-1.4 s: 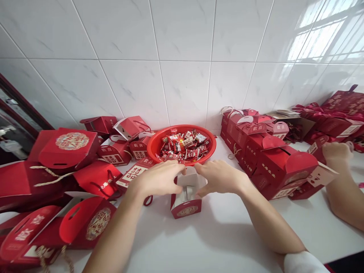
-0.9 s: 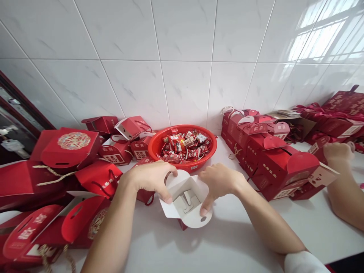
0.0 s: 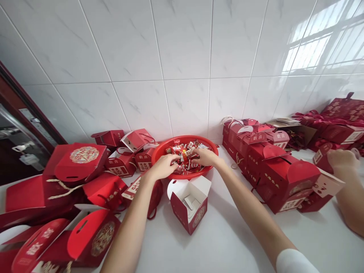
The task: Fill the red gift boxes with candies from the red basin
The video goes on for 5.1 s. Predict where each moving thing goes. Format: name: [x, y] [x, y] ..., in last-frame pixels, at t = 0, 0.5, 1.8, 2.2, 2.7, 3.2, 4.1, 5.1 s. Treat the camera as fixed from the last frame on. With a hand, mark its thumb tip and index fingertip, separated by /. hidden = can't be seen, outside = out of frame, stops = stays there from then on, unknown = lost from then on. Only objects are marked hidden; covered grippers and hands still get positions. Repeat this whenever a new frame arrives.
left hand: [178, 165]/[182, 159] [180, 177]/[183, 172] [180, 152]/[178, 150] [185, 178]/[192, 173] [191, 171]/[189, 175] [185, 148]/[183, 152] [182, 155]/[185, 151] [177, 152]/[176, 145]
right hand: [193, 161]/[192, 157] [191, 171]/[193, 169] [193, 149]/[195, 147] [192, 150]/[195, 148] [193, 149]/[195, 147] [194, 147]/[196, 146] [190, 151]/[192, 150] [189, 157]/[192, 155]

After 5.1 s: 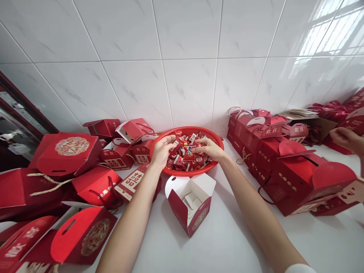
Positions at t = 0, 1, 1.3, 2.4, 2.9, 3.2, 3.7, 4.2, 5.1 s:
handful of wrapped candies: [195, 143] [200, 138] [203, 139] [197, 141] [203, 138] stops
left hand: [177, 146]/[176, 138] [191, 166]/[196, 162] [192, 154]/[189, 151] [188, 142]/[188, 135] [188, 146]/[194, 144] [187, 159]/[198, 154] [188, 163]/[190, 154] unknown
right hand: [190, 152]/[194, 149] [200, 135]/[200, 136] [202, 134]/[201, 135] [194, 146]/[196, 138] [199, 138]/[203, 135] [201, 138]/[206, 135] [202, 139]/[206, 135] [202, 138]/[206, 134] [201, 139]/[203, 136]

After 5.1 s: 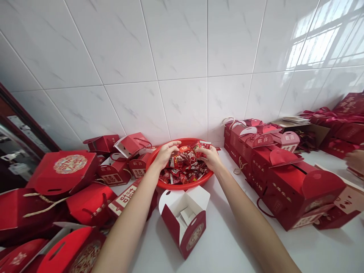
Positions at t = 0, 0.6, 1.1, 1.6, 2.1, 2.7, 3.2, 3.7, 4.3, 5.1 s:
red gift box with round gold emblem: [184, 221] [184, 221] [184, 221] [184, 221] [186, 225] [184, 228] [184, 228] [185, 230] [181, 242] [183, 245]
handful of wrapped candies: [200, 150] [193, 153] [191, 156] [193, 161] [187, 177] [182, 233] [182, 233] [182, 233] [182, 233] hidden
left hand: [179, 149]/[181, 145] [181, 153]/[180, 150] [179, 153]/[177, 159] [177, 175]/[171, 180] [163, 220]/[167, 208] [155, 233]/[167, 208] [155, 235]/[166, 209] [158, 248]/[172, 208] [161, 260]/[177, 203] [178, 248]/[177, 231]
right hand: [195, 150]/[198, 148] [190, 157]/[192, 152] [190, 157]/[191, 153] [191, 167]/[189, 153] [181, 190]/[174, 178] [171, 188]/[174, 182] [177, 191]/[182, 189] [202, 214]/[209, 196] outside/[196, 238] [188, 244]/[191, 215]

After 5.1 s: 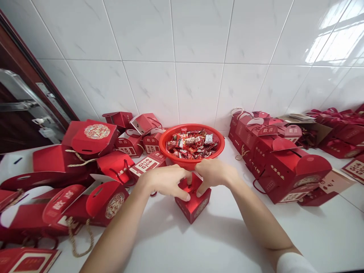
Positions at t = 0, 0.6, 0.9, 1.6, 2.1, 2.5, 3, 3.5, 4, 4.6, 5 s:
red gift box with round gold emblem: [192, 199] [191, 196] [192, 197] [264, 159] [306, 136] [303, 136] [308, 137] stops
red gift box with square label and red cord: [147, 168] [147, 168] [147, 168] [147, 168] [147, 168] [147, 168] [147, 168] [149, 170] [161, 174] [190, 184] [186, 184]
left hand: [190, 198]/[187, 190] [195, 197]/[186, 185] [193, 187]/[188, 183] [186, 160]/[184, 157] [182, 161]/[182, 156] [182, 161]/[181, 155] [180, 160]/[180, 155] [161, 161]/[155, 145] [144, 182]/[160, 137] [181, 169]/[189, 157] [173, 186]/[183, 169]
right hand: [196, 199]/[198, 182] [191, 216]/[194, 187] [189, 203]/[195, 185] unknown

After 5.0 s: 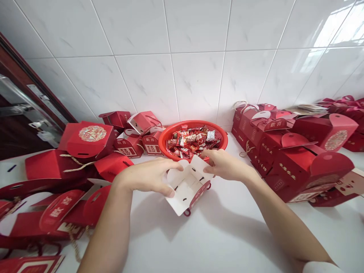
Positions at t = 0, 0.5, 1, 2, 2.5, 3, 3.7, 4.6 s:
red gift box with square label and red cord: [188, 186] [185, 200] [189, 196] [192, 184] stops
handful of wrapped candies: hidden hidden hidden hidden [203, 136] [201, 135] [203, 135] [208, 127]
left hand: [173, 191]/[184, 170] [178, 206]/[191, 177] [165, 200]/[176, 176] [201, 160]/[205, 151] [202, 158]/[211, 148] [199, 159]/[210, 150] [203, 142]/[203, 140] [204, 128]/[200, 134]
right hand: [207, 169]/[208, 166] [198, 188]/[197, 190] [200, 218]/[213, 197] [202, 132]/[200, 132] [201, 135]/[201, 133] [203, 134]/[201, 134] [204, 128]/[204, 130] [211, 124]/[213, 126]

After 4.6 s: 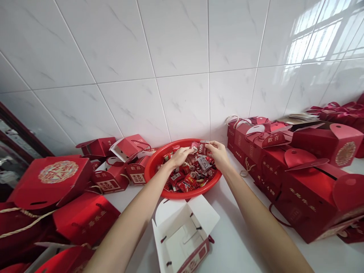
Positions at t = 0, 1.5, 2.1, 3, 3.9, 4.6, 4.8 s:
handful of wrapped candies: [201, 148] [206, 146] [206, 147] [206, 147] [204, 147] [196, 152] [195, 152]
left hand: [197, 149]/[193, 156] [200, 183]/[206, 169] [199, 181]/[206, 170] [200, 178]/[201, 173] [191, 156]/[195, 159] [187, 155]/[195, 148] [188, 153]/[193, 140]
right hand: [204, 145]/[207, 147] [205, 141]/[204, 143] [206, 142]/[204, 143] [206, 142]/[204, 144] [206, 141]/[205, 143] [201, 143]/[201, 144] [198, 146]/[198, 147]

